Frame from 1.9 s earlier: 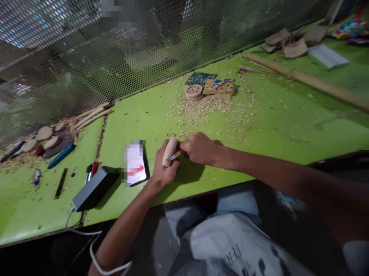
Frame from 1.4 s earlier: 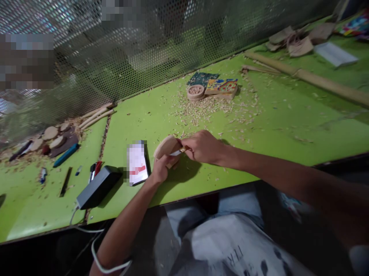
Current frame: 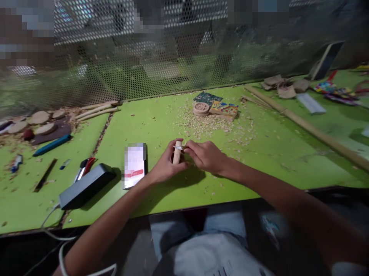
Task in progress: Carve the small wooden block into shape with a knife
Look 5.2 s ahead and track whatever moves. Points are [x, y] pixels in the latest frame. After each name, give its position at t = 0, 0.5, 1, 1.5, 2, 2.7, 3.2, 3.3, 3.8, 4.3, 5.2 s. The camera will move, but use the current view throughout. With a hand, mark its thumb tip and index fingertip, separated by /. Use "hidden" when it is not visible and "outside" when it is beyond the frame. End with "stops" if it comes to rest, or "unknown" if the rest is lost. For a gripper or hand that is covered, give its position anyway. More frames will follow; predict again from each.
small wooden block: [177, 153] [180, 152] [180, 153] [180, 153] [181, 153] [178, 154] [180, 155] [180, 155] [181, 157] [182, 164] [181, 154]
yellow-handled carving knife: [184, 148] [186, 159] [187, 162] [187, 162] [188, 162] [192, 154] [188, 160] [188, 160] [189, 163] [211, 122] [188, 161]
left hand: [190, 164]/[184, 140] [187, 164]/[181, 139] [186, 164]/[183, 145] [187, 163]/[182, 145] [186, 164]/[183, 144] [185, 165]/[182, 145] [188, 166]/[184, 146] [187, 166]/[183, 146] [188, 167]/[183, 147] [186, 174]/[188, 153] [186, 164]/[179, 143]
right hand: [185, 151]/[185, 149] [188, 161]/[192, 161] [189, 162]/[192, 161] [189, 163]/[196, 162] [189, 163]/[197, 161] [192, 154]/[196, 153] [189, 161]/[193, 159] [189, 161]/[193, 160] [190, 162]/[195, 161] [208, 130]/[210, 132] [190, 162]/[195, 160]

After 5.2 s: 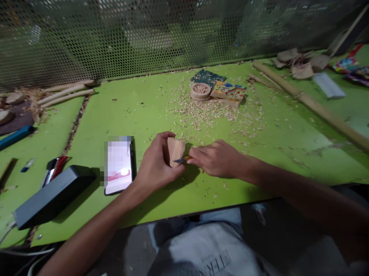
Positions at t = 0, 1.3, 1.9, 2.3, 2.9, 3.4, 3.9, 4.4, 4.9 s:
small wooden block: [175, 151] [174, 149] [178, 153] [179, 154] [176, 157] [177, 156] [179, 161] stops
yellow-handled carving knife: [185, 159] [187, 160] [187, 164] [188, 163] [220, 106] [188, 159] [184, 172] stops
left hand: [182, 163]/[173, 137] [179, 161]/[170, 136] [185, 166]/[177, 140] [186, 168]/[179, 143] [183, 170]/[178, 146] [189, 170]/[181, 144] [192, 182]/[188, 149] [185, 188]/[194, 158] [186, 183]/[193, 152]
right hand: [188, 162]/[193, 156] [190, 162]/[195, 157] [189, 165]/[194, 160] [192, 164]/[195, 159] [217, 112]/[218, 115] [190, 166]/[192, 160] [187, 176]/[187, 168] [188, 165]/[189, 158] [189, 171]/[189, 163]

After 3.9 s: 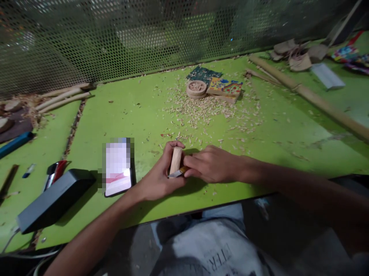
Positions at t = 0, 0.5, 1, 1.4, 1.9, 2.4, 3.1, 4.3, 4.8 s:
yellow-handled carving knife: [182, 171] [181, 168] [181, 168] [181, 172] [182, 170] [191, 146] [183, 165] [200, 120] [183, 165]
left hand: [189, 181]/[184, 148] [183, 187]/[190, 157] [183, 182]/[190, 150] [186, 183]/[195, 154] [184, 185]/[193, 155] [182, 182]/[187, 150] [191, 180]/[190, 151] [181, 179]/[187, 147] [187, 178]/[189, 147]
right hand: [184, 175]/[185, 167] [185, 164]/[186, 157] [186, 170]/[187, 162] [184, 174]/[187, 165] [185, 170]/[187, 161] [193, 147]/[194, 141] [186, 168]/[186, 157] [203, 122]/[205, 121] [185, 168]/[188, 159]

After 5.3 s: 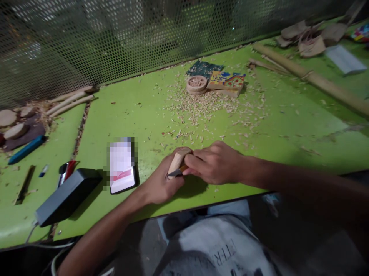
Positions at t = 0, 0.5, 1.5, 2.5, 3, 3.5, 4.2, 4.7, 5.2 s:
small wooden block: [177, 162] [173, 162] [175, 158] [164, 151] [170, 155] [171, 160] [171, 159] stops
yellow-handled carving knife: [182, 169] [214, 98] [182, 165] [191, 129] [178, 160] [179, 160] [191, 113] [178, 158] [178, 158]
left hand: [182, 179]/[194, 159] [181, 179]/[188, 156] [180, 173]/[185, 152] [172, 164]/[177, 144] [176, 170]/[182, 149] [178, 179]/[180, 168] [177, 177]/[184, 154] [176, 173]/[184, 151] [177, 173]/[184, 157]
right hand: [184, 171]/[189, 161] [208, 110]/[212, 110] [184, 166]/[186, 158] [190, 136]/[193, 131] [178, 164]/[182, 154] [181, 162]/[184, 153] [193, 117]/[195, 118] [181, 161]/[182, 151] [181, 160]/[182, 150]

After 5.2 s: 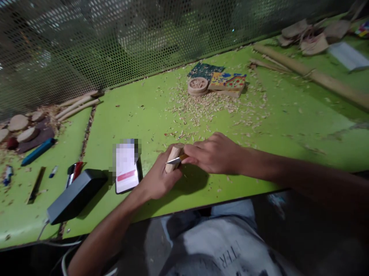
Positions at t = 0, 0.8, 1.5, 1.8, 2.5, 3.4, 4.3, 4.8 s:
small wooden block: [174, 157] [169, 155] [173, 155] [174, 156] [170, 153] [172, 152] [169, 150] [173, 152]
yellow-handled carving knife: [181, 158] [186, 146] [181, 162] [181, 158] [182, 155] [181, 160] [183, 158] [181, 162]
left hand: [180, 172]/[187, 157] [176, 170]/[180, 148] [179, 168]/[181, 147] [178, 171]/[183, 152] [175, 166]/[176, 143] [177, 162]/[176, 143] [178, 162]/[168, 139] [182, 162]/[172, 142]
right hand: [184, 160]/[185, 151] [185, 151]/[188, 144] [183, 162]/[185, 154] [183, 157]/[184, 149] [185, 160]/[187, 151] [182, 162]/[185, 153] [184, 163]/[187, 156] [183, 163]/[188, 156]

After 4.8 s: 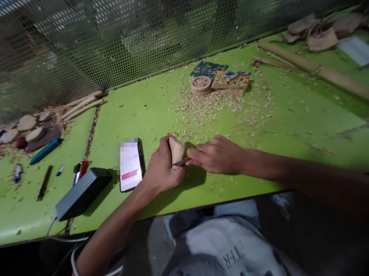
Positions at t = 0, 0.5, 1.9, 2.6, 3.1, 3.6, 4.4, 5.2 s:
small wooden block: [176, 151] [179, 159] [174, 149] [172, 149] [177, 151] [178, 153] [176, 150] [176, 148]
yellow-handled carving knife: [184, 161] [196, 121] [186, 156] [191, 141] [186, 163] [188, 158] [187, 160] [185, 160]
left hand: [185, 162]/[176, 142] [182, 170]/[180, 150] [179, 159]/[171, 142] [178, 162]/[173, 140] [186, 164]/[180, 139] [183, 163]/[179, 148] [184, 159]/[174, 141] [183, 156]/[168, 137]
right hand: [187, 162]/[191, 155] [203, 122]/[206, 121] [189, 155]/[189, 149] [194, 144]/[196, 140] [189, 166]/[190, 156] [191, 159]/[193, 153] stops

